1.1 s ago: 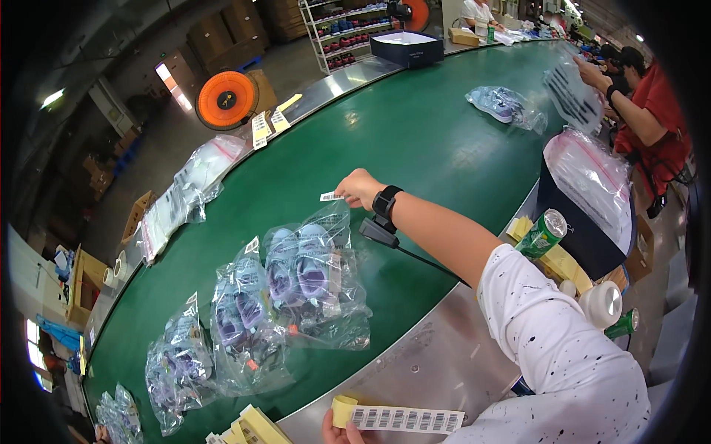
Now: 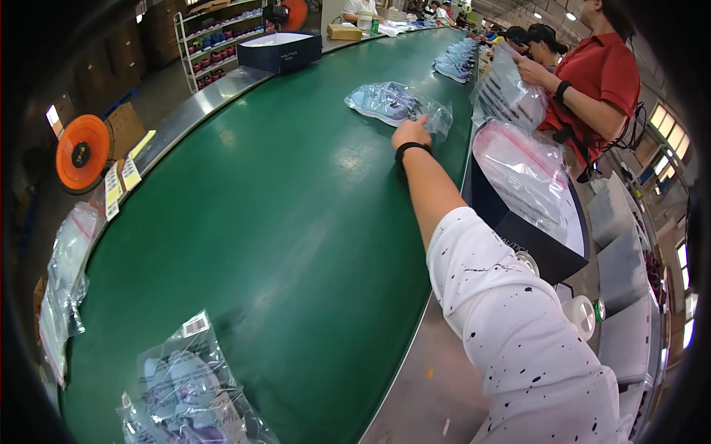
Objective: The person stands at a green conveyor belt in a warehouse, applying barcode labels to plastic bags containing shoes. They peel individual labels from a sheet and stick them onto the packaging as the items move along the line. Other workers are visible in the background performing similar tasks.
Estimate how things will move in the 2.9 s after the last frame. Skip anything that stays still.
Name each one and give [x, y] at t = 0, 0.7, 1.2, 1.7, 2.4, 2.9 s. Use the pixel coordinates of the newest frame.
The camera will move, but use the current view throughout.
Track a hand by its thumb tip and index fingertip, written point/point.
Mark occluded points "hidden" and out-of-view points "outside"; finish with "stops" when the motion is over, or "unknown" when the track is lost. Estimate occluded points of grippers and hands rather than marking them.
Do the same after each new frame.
clear bag of blue and purple shoes: [396, 107] [289, 318] outside stops
white barcode label: hidden hidden outside outside [267, 398] [219, 295]
right hand: [404, 128]/[409, 125] [225, 338]/[229, 338] outside outside outside [222, 286]/[224, 289]

